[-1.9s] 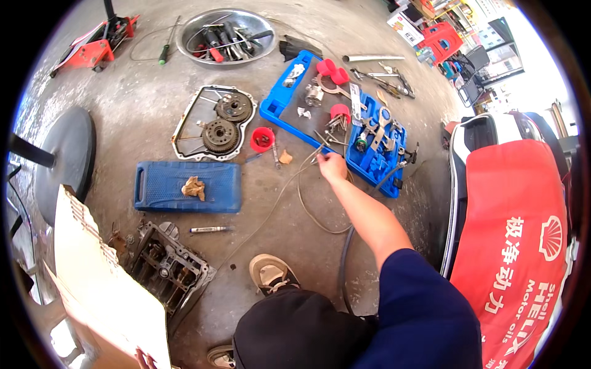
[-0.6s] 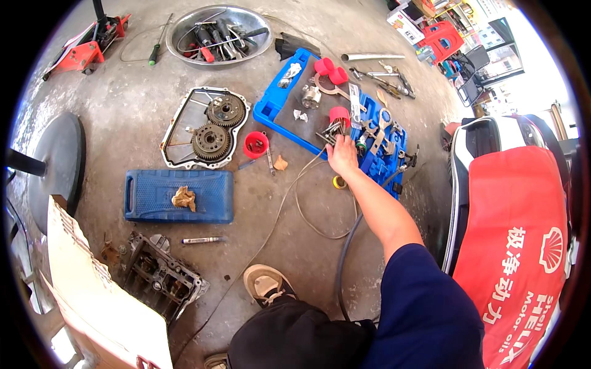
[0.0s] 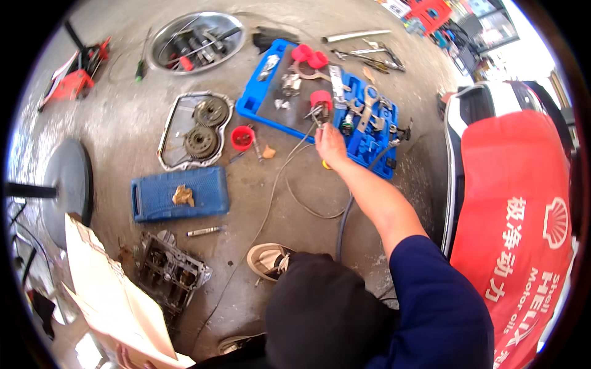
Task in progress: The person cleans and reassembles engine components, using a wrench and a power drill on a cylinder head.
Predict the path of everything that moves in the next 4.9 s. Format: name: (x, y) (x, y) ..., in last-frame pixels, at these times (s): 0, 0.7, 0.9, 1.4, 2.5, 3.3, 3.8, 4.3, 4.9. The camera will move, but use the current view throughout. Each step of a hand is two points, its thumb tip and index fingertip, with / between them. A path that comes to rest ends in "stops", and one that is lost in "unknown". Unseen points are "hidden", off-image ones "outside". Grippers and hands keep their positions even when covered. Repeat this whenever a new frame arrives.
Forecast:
red plastic cup holding bolts: (320, 101) (320, 101) (316, 98) (314, 97) (258, 168) (244, 174) (251, 171) (249, 171) (255, 168)
bunch of long metal bolts: (318, 122) (287, 150) (312, 110) (314, 105) (267, 169) (257, 169) stops
flattened cardboard box: (115, 304) (111, 262) stops
left hand: (156, 363)/(126, 347) (274, 139)/(279, 140) (321, 123)/(294, 107) (316, 118)/(298, 112) (253, 172)/(251, 170) (234, 150)/(233, 145) (240, 159)/(238, 153) (226, 161)/(227, 154) (229, 164)/(227, 162)
right hand: (318, 130)/(324, 130) (313, 143)/(312, 117) (322, 116)/(318, 86) (311, 103)/(311, 96) (264, 170)/(263, 163) (251, 174)/(248, 173) (253, 175)/(251, 170) (256, 173)/(251, 168) (261, 174)/(254, 171)

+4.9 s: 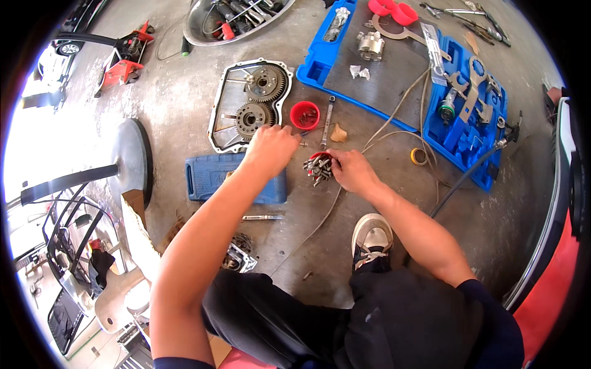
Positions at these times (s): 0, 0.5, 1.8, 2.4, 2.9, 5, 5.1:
red plastic cup holding bolts: (321, 161) (351, 151) (359, 136) stops
flattened cardboard box: (143, 244) (143, 244) (169, 326) (199, 287) (203, 286) (183, 356) (183, 356)
aluminium cylinder head: (235, 256) (235, 256) hidden (273, 268) (259, 279) (133, 301) (141, 312)
left hand: (294, 149)/(294, 145) (341, 157)/(340, 142) (212, 332)/(183, 326) (261, 298)/(254, 293) (228, 313)/(226, 312) (147, 310)/(155, 285) (158, 319)/(165, 300)
right hand: (334, 162)/(328, 155) (354, 152)/(350, 145) (231, 202)/(232, 197) (247, 237)/(247, 227) (220, 245)/(221, 236) (81, 355)/(55, 335) (95, 342)/(75, 327)

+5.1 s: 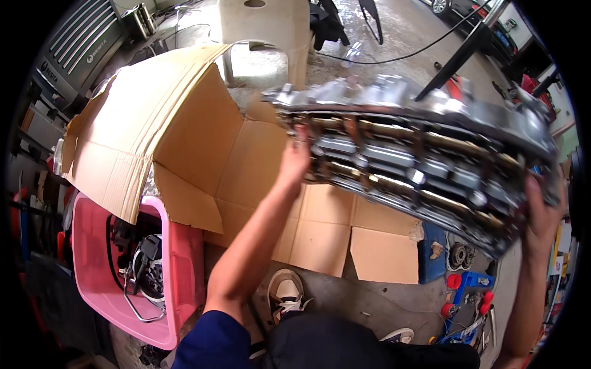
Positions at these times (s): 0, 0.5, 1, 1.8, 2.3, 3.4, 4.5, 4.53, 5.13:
flattened cardboard box: (242, 171) (242, 171) (242, 171) (295, 156) (289, 166) stops
aluminium cylinder head: (413, 161) (332, 149) (334, 155) (333, 213) (317, 225) (312, 228) (321, 217) (322, 214) (348, 207)
left hand: (303, 127)/(310, 136) (241, 138)/(243, 155) (351, 155)/(343, 126) (338, 237)/(352, 218) (337, 243)/(353, 229) (331, 256)/(335, 252) (242, 186)/(231, 198) (241, 185)/(230, 198) (244, 197)/(242, 192)
right hand: (532, 182)/(539, 159) (417, 133)/(425, 122) (413, 164)/(420, 157) (431, 148)/(434, 156) (436, 164)/(444, 159) (397, 201)/(399, 204) (393, 204)/(398, 212) (394, 202)/(399, 210) (400, 219)/(410, 212)

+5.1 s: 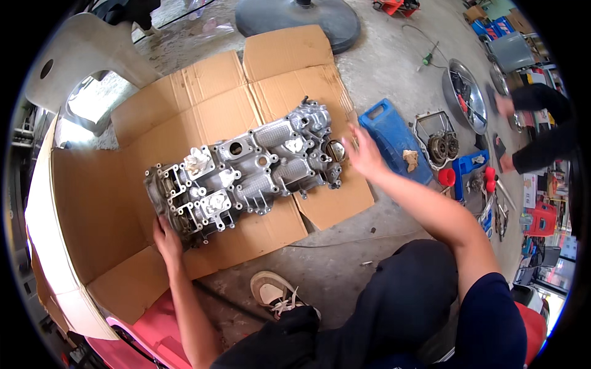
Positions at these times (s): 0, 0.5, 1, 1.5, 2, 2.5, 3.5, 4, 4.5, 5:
aluminium cylinder head: (245, 173) (266, 154) stops
red and black cordless drill: hidden hidden hidden hidden hidden hidden hidden hidden (408, 45) (381, 49)
left hand: (164, 215)/(162, 209) (211, 270)/(193, 258) (38, 246)/(44, 234) unknown
right hand: (342, 139)/(351, 125) (377, 232)/(368, 218) unknown

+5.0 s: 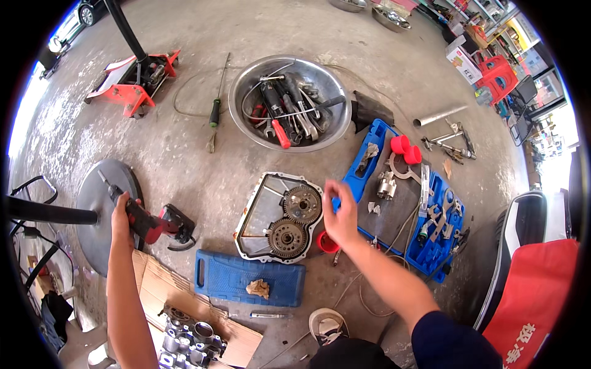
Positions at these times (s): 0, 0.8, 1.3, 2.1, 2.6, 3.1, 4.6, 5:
red and black cordless drill: (150, 220) (151, 223) (148, 223) (150, 241) stops
ratchet wrench with black grip: hidden hidden hidden (164, 324) (187, 317) (193, 323) (196, 332) (183, 314)
left hand: (126, 191)/(136, 200) (119, 197)/(129, 209) (118, 196)/(124, 213) (166, 344)/(165, 334) (172, 321)/(165, 313) (177, 324)/(170, 320) (165, 321)/(175, 323) (158, 318)/(167, 319)
right hand: (326, 195)/(328, 186) (307, 116)/(319, 107) (328, 79)/(334, 87) (189, 313)/(171, 313) (219, 325)/(195, 325) (224, 335)/(196, 327) (222, 336)/(195, 331) (204, 310)/(179, 312)

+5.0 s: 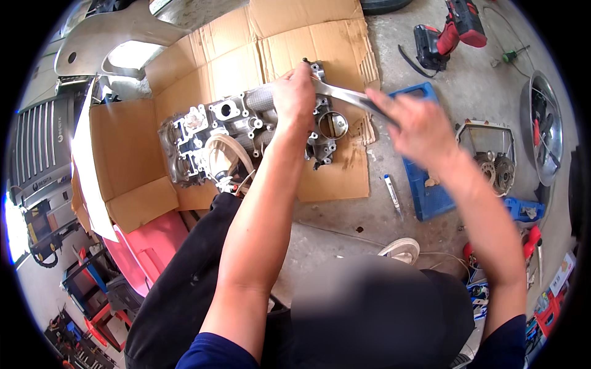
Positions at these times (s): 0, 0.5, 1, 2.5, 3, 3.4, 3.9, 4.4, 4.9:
ratchet wrench with black grip: (353, 98) (300, 32) (319, 104) (287, 118) (270, 170) (285, 106) (264, 103) (300, 118) (267, 177)
left hand: (303, 69)/(312, 81) (257, 46)/(271, 54) (311, 50)/(307, 60) (248, 103)/(257, 110) (250, 103)/(254, 127) (226, 103)/(243, 117) (231, 113)/(256, 126) (273, 133)/(258, 131) (256, 117)/(256, 132)
right hand: (387, 124)/(365, 91) (348, 9)/(335, 5) (318, 144)/(333, 118) (325, 110)/(328, 106) (289, 203)/(288, 166) (296, 89)/(315, 86) (241, 34)/(247, 37) (333, 87)/(334, 86) (289, 209)/(288, 189)

